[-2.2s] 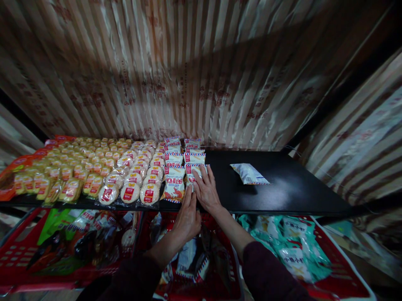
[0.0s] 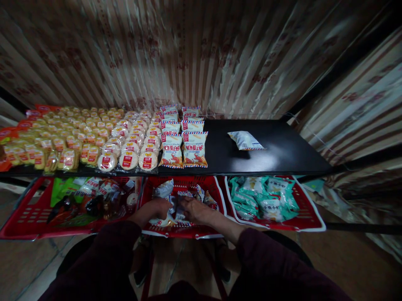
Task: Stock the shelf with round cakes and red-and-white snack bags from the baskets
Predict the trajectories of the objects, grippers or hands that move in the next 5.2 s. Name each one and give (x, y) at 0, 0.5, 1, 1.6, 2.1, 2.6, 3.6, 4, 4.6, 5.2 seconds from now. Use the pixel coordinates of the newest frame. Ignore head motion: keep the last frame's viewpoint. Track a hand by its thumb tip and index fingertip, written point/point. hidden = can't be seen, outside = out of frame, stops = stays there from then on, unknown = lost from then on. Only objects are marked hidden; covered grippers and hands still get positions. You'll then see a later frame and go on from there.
red-and-white snack bag: hidden (178, 207) (182, 202) (183, 181) (186, 182) (195, 166) (202, 168) (210, 162) (209, 155) (203, 149)
left hand: (162, 217)/(170, 213) (177, 203)/(181, 199) (184, 186)/(184, 190) (178, 171)/(181, 169) (184, 161)/(185, 161) (191, 156)/(189, 150) (197, 159)/(195, 154) (203, 167)/(204, 158) (201, 163)/(203, 157) (195, 157)/(191, 152)
right hand: (184, 213)/(179, 207) (186, 197)/(183, 196) (189, 193)/(185, 189) (194, 176)/(190, 178) (194, 180)/(184, 174) (202, 165)/(194, 160) (208, 158)/(206, 160) (219, 149)/(214, 154) (222, 150)/(213, 149) (221, 152)/(211, 144)

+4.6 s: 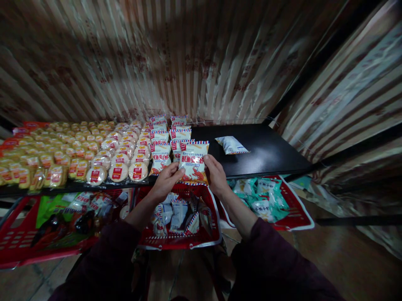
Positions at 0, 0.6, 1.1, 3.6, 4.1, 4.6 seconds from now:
red-and-white snack bag: (193, 162) (187, 157) (185, 159) (214, 153) (219, 142) (215, 139)
left hand: (186, 170)/(189, 165) (180, 165)/(177, 160) (176, 162)/(180, 162) (213, 163)/(201, 149) (217, 155)/(213, 142) unknown
right hand: (204, 156)/(198, 155) (204, 159)/(196, 152) (196, 167)/(193, 155) (223, 165)/(221, 147) (224, 154)/(222, 142) (222, 147)/(222, 140)

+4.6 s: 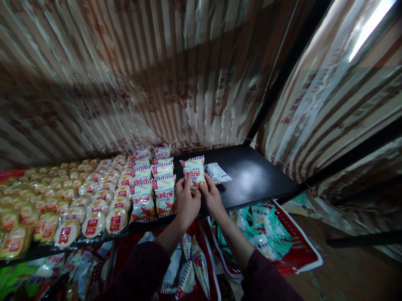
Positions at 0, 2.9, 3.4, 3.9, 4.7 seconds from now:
red-and-white snack bag: (194, 173) (181, 154) stops
right hand: (201, 182)/(202, 172) (187, 160)/(187, 155) (186, 158)/(187, 154) (180, 161)/(183, 155) (182, 154)/(185, 148)

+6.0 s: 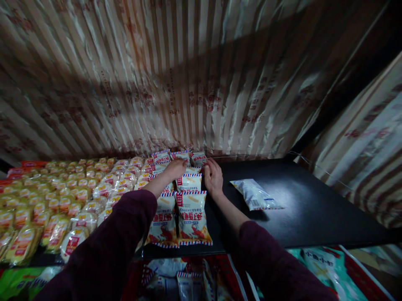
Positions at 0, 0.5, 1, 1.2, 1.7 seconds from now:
left hand: (186, 163)/(185, 166) (186, 166)/(186, 169) (187, 182)/(181, 172) (184, 181)/(178, 172) (181, 178)/(177, 169)
right hand: (207, 166)/(204, 160) (202, 171)/(196, 167) (202, 177)/(195, 170) stops

